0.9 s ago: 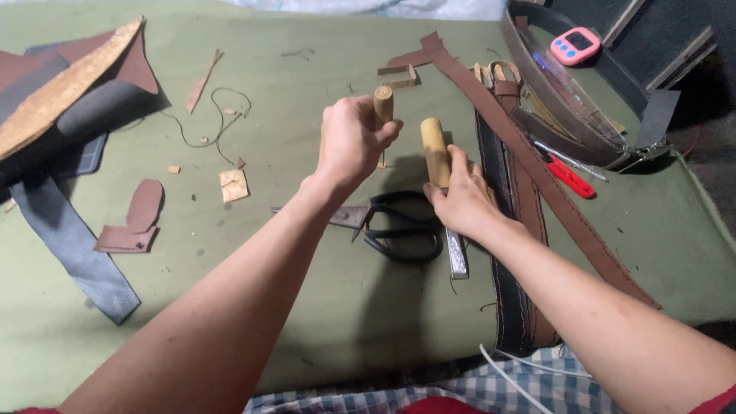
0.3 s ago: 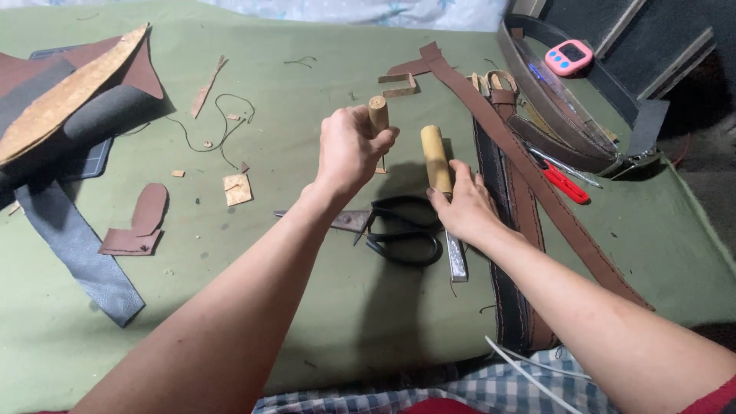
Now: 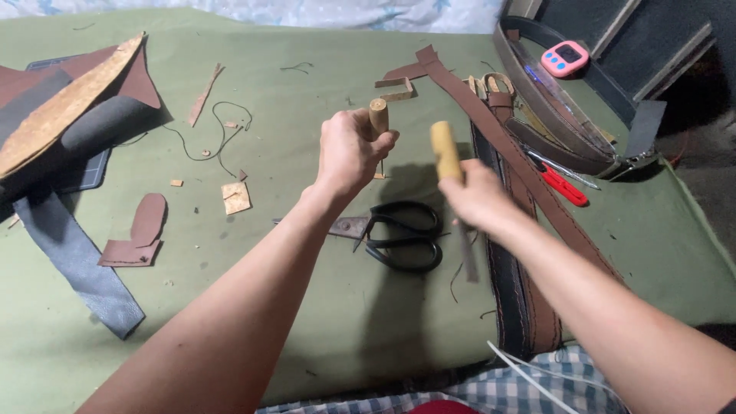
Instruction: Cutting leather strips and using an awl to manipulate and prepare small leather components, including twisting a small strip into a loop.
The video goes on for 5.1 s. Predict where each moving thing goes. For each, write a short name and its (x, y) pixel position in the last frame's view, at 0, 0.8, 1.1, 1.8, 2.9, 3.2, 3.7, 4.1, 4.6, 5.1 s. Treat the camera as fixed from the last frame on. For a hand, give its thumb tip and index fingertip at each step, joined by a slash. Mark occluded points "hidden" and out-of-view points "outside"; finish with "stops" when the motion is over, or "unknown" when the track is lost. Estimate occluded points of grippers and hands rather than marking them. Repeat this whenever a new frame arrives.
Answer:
wooden-handled chisel: (454, 193) (474, 171) (426, 176) (426, 176) (426, 176) (426, 176) (426, 176) (427, 177) (429, 155) (484, 85)
long brown leather strip: (521, 170) (521, 170) (521, 170) (517, 159) (448, 190) (450, 189) (446, 197) (439, 207) stops
left hand: (390, 139)/(383, 144) (391, 138)/(379, 147) (385, 139)/(368, 148) (383, 142)/(366, 150) (393, 149)/(381, 152) (388, 146)/(379, 150) (387, 144)/(371, 150) (389, 143)/(383, 144) (385, 143)/(380, 145) (380, 142)/(368, 150)
right hand: (443, 183)/(453, 175) (459, 169)/(468, 159) (476, 161)/(472, 153) (546, 174)/(549, 176) (452, 212)/(457, 213) (453, 225)/(478, 215) (458, 264)/(468, 238) (435, 179)/(448, 165) (418, 158)/(438, 155) (497, 36)/(508, 53)

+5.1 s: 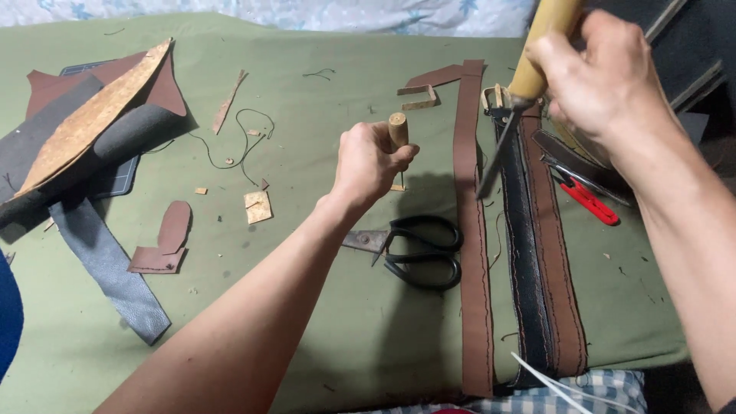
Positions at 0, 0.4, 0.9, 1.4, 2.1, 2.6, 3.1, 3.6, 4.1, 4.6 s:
wooden-handled chisel: (522, 99) (523, 128) (452, 125) (445, 122) (445, 94) (437, 149) (502, 20) (487, 65) (435, 158) (445, 119)
right hand: (538, 49)/(548, 64) (568, 87)/(507, 106) (461, 181)/(465, 131) (452, 162)/(453, 138) (444, 148)/(455, 144) (454, 166)/(463, 155) (479, 98)/(504, 110) (476, 122)/(478, 131) (441, 187)/(453, 187) (451, 153)/(465, 162)

